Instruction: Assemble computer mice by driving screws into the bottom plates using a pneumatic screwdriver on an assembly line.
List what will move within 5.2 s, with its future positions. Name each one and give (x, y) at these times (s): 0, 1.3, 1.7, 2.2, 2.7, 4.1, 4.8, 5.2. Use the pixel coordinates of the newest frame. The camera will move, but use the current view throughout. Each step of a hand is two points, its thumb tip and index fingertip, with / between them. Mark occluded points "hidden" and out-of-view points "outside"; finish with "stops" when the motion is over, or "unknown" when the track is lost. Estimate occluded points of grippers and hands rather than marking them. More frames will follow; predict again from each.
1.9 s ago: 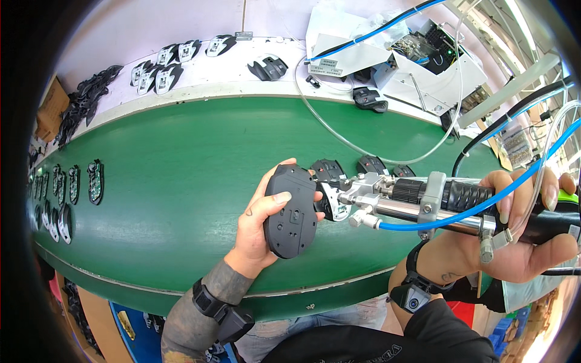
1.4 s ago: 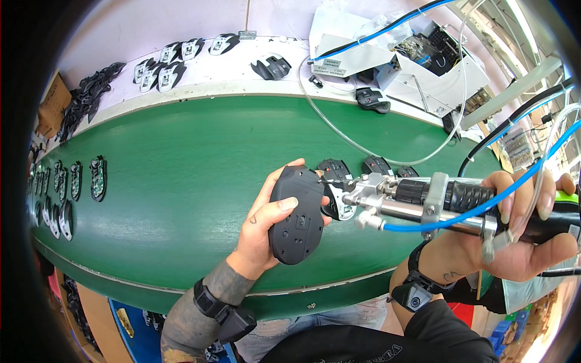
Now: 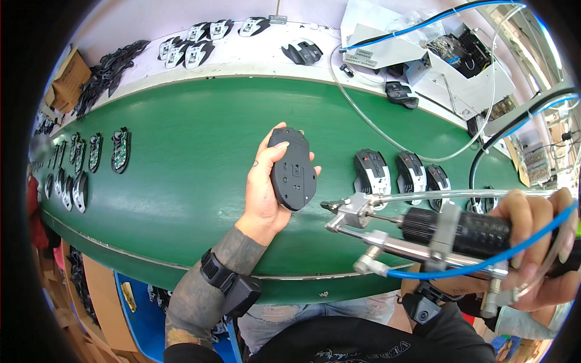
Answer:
pneumatic screwdriver: (458, 236) (459, 236) (467, 234) (462, 215) (475, 223) (488, 206) (476, 216) (482, 215)
black and white computer mouse: (292, 169) (295, 161) (306, 162) stops
black mouse base with circuit board: (121, 150) (121, 150) (129, 139) (142, 141) (142, 141) (322, 193) (326, 208) (307, 185)
black and white mouse top shell: (80, 191) (80, 191) (80, 191) (114, 168) (113, 167) hidden hidden hidden
left hand: (282, 145)/(290, 124) (313, 172)/(302, 135) (139, 134)/(126, 126) (104, 158)/(102, 154) (122, 154)/(106, 140) (308, 169)/(328, 143) (324, 198)/(338, 158) (295, 167)/(307, 137)

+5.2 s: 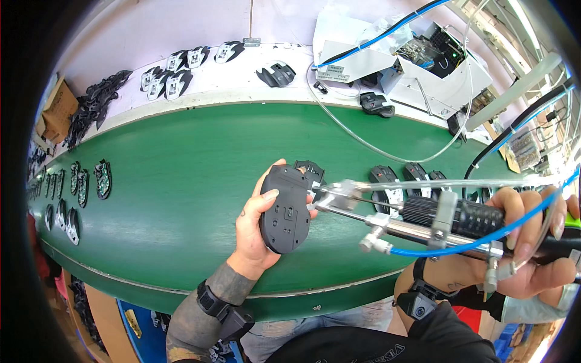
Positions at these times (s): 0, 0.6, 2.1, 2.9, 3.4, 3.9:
pneumatic screwdriver: (457, 219) (443, 214) (422, 271) (430, 252) (429, 225) (427, 203)
black mouse base with circuit board: (285, 209) (292, 221) (280, 206) (262, 182) (269, 187) (269, 187)
left hand: (271, 193)/(282, 162) (276, 210)/(296, 167) (266, 191)/(273, 161) (276, 191)/(265, 163) (85, 282)/(86, 266) (229, 312)/(204, 306)
right hand: (562, 285)/(578, 200) (559, 288)/(573, 189) (556, 304)/(541, 278) unknown

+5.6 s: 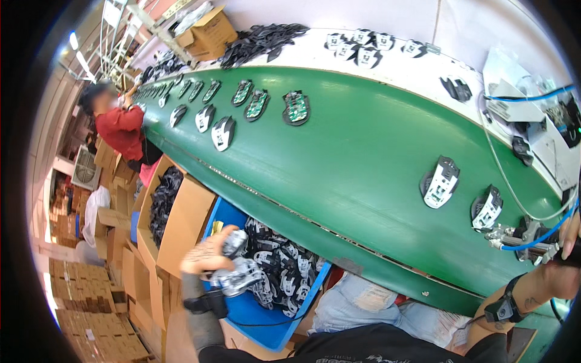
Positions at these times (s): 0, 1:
bunch of mouse top shells: (234, 265) (393, 61)
left hand: (236, 267)/(236, 225) (405, 62)/(396, 51)

